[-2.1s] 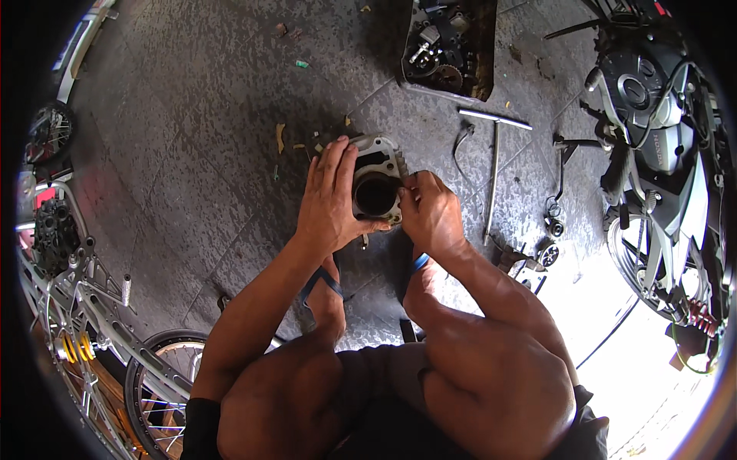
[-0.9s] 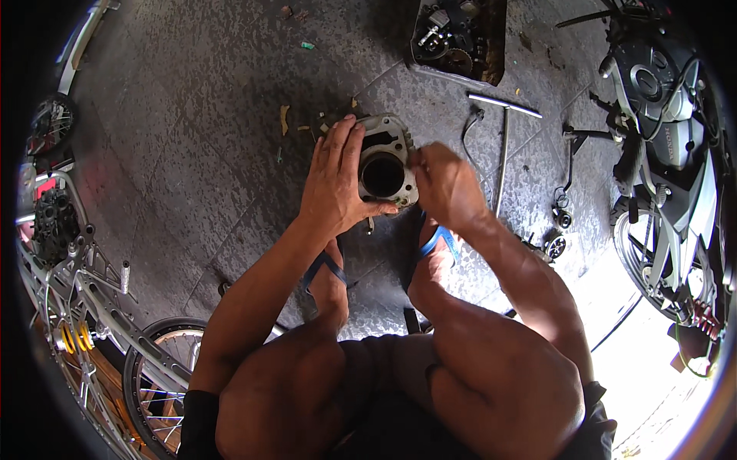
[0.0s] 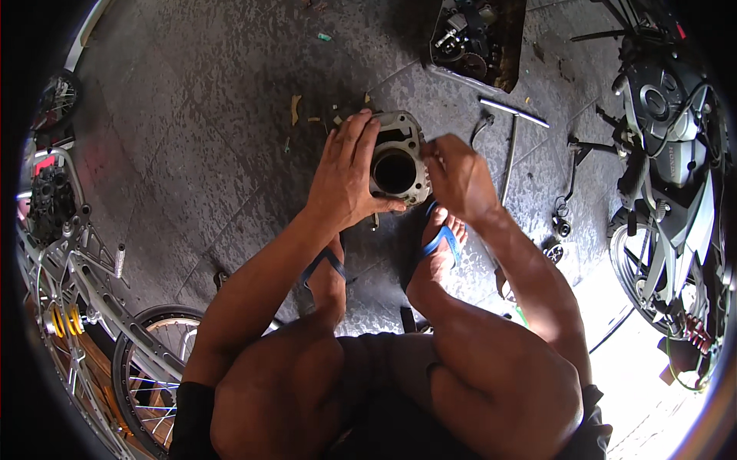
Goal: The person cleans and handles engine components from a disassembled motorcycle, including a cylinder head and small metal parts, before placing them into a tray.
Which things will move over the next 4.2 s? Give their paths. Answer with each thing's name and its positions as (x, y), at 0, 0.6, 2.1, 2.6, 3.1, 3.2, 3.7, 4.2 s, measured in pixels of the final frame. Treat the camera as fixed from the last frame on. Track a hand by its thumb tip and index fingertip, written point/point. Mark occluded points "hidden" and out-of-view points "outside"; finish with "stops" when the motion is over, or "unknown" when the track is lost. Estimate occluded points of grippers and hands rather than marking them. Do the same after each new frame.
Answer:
small scraper blade: (423, 151) (424, 181) (477, 187) (457, 163) (421, 145) (426, 155) (424, 157) (422, 145)
left hand: (396, 206)/(377, 121) (400, 206)/(378, 121) (324, 200)/(317, 205) (351, 198)/(329, 165) (396, 197)/(386, 136) stops
right hand: (430, 166)/(430, 162) (431, 182)/(431, 178) (472, 198)/(461, 184) (459, 176)/(460, 172) (435, 148)/(432, 143) (435, 157)/(432, 151) (434, 164)/(433, 157) (433, 154)/(434, 150)

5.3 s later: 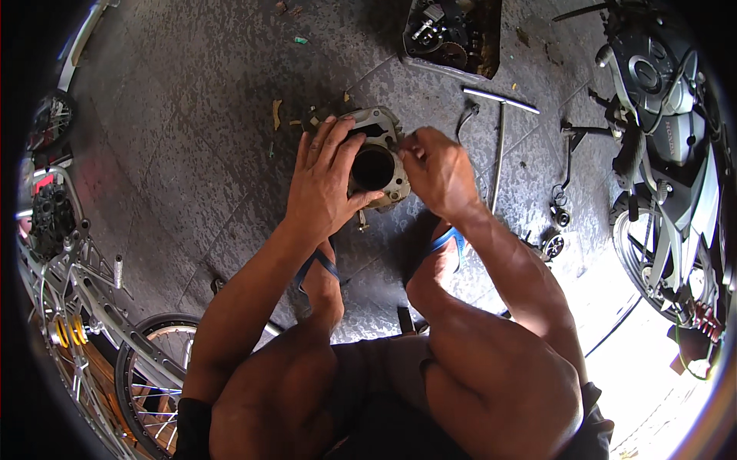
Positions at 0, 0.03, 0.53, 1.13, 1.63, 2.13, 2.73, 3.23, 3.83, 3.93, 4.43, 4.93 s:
small scraper blade: (397, 147) (399, 152) (407, 146) (404, 163) (407, 148) (406, 165) (409, 174) (400, 172) (392, 161) (395, 166) (395, 169) (403, 150)
right hand: (407, 152)/(409, 145) (406, 156)/(409, 149) (417, 152)/(418, 147) (417, 166)/(417, 161) (418, 157)/(419, 153) (414, 162)/(414, 156) (416, 182)/(418, 176) (408, 176)/(414, 172) (402, 167)/(406, 159) (403, 168)/(409, 159) (406, 173)/(408, 166) (410, 159)/(413, 152)

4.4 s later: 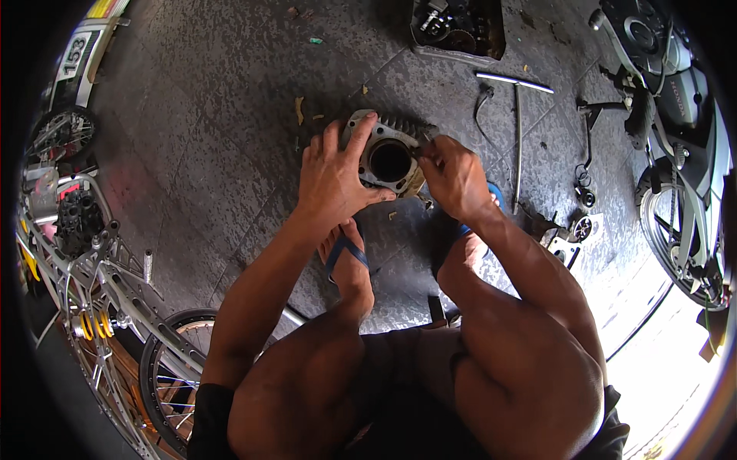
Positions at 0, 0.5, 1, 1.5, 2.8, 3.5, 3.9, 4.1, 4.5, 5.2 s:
small scraper blade: (417, 152) (423, 133) (424, 144) (421, 157) (427, 136) (435, 155) (435, 147) (432, 157) (431, 148) (425, 168)
left hand: (388, 195)/(371, 114) (402, 190)/(366, 113) (397, 189)/(366, 113) (396, 190)/(364, 115) (403, 186)/(368, 115) stops
right hand: (427, 155)/(429, 148) (430, 141)/(433, 135) (430, 148)/(434, 141) (427, 157)/(430, 150) (437, 144)/(439, 139) (439, 156)/(441, 149) (443, 150)/(441, 140) (440, 157)/(438, 147) (434, 162)/(435, 158) (428, 166)/(431, 162)

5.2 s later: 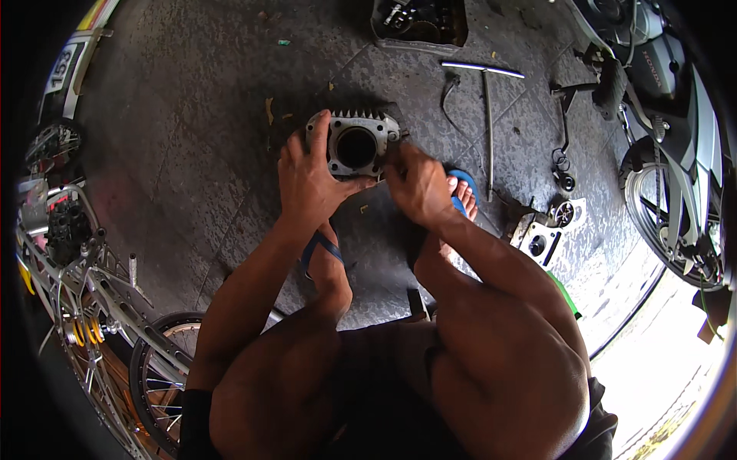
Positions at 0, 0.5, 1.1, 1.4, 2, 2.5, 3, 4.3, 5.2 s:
finned metal engine cylinder block: (351, 145) (359, 150) (342, 122) (337, 99) stops
small scraper blade: (389, 160) (399, 139) (408, 100) (380, 80) (373, 70) (376, 83) (379, 84) (383, 99) (379, 82)
left hand: (369, 183)/(327, 112) (379, 187)/(329, 122) (349, 156)/(324, 89) (348, 137)/(320, 65) stops
right hand: (392, 158)/(396, 153) (402, 147)/(407, 140) (414, 107)/(412, 106) (389, 82)/(388, 80) (381, 75)/(380, 72) (383, 86)/(383, 83) (385, 92)/(386, 88) (385, 111)/(386, 105) (386, 86)/(387, 82)

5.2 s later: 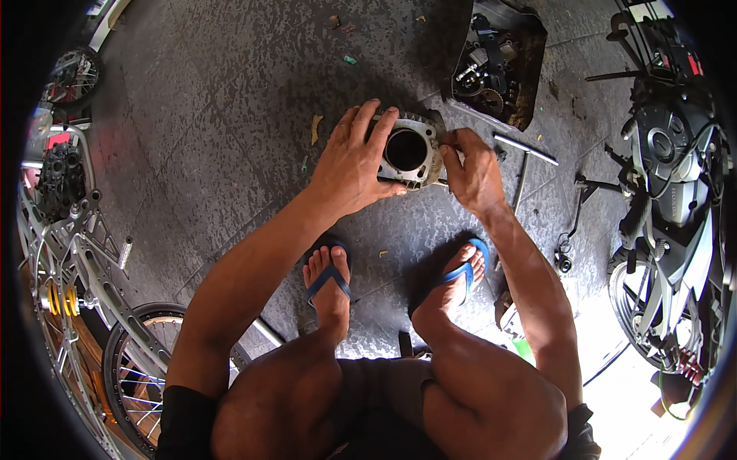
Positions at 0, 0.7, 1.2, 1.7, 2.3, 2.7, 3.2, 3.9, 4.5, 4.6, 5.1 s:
small scraper blade: (442, 141) (442, 139) (440, 143) (441, 148) (438, 152) (449, 206) (446, 228) (435, 217) (420, 240) (437, 211) (432, 123)
left hand: (396, 186)/(394, 109) (397, 186)/(394, 109) (396, 186)/(394, 108) (398, 187)/(394, 109) (395, 187)/(391, 110) (420, 239)/(408, 207) (434, 251)/(437, 262) (428, 243)/(431, 256) (420, 239)/(415, 260) (418, 238)/(409, 253) (384, 188)/(370, 111)
right hand: (448, 149)/(449, 144) (448, 148)/(447, 144) (446, 152)/(445, 147) (447, 155)/(446, 149) (444, 159)/(445, 152) (452, 204)/(448, 206) (435, 226)/(436, 246) (436, 219)/(429, 218) (433, 245)/(426, 231) (446, 215)/(442, 205) (443, 123)/(441, 118)

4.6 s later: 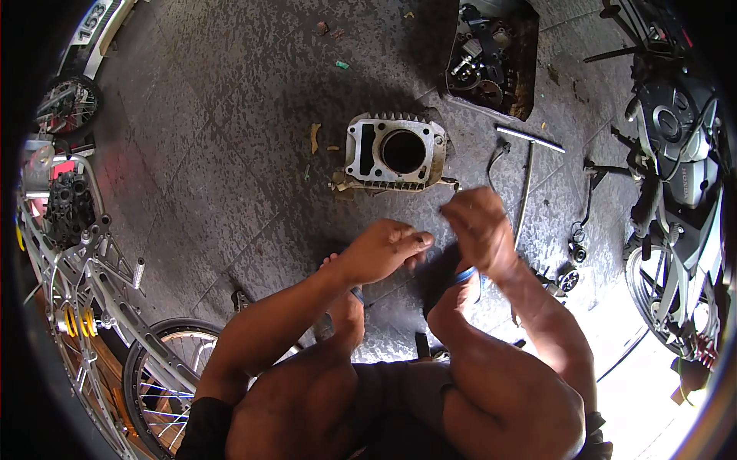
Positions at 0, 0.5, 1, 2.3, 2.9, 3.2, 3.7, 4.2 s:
small scraper blade: (442, 210) (429, 121) (418, 116) (407, 123) (411, 124) (410, 124) (423, 124) (421, 123)
left hand: (425, 240)/(417, 255) (388, 191)/(363, 116) (388, 192)/(366, 119) (393, 191)/(373, 119) stops
right hand: (451, 214)/(446, 205) (440, 120)/(438, 115) (425, 119)/(429, 115) (423, 128)/(417, 115) (426, 129)/(418, 117) (427, 129)/(419, 116) (433, 125)/(427, 116) (432, 123)/(425, 114)

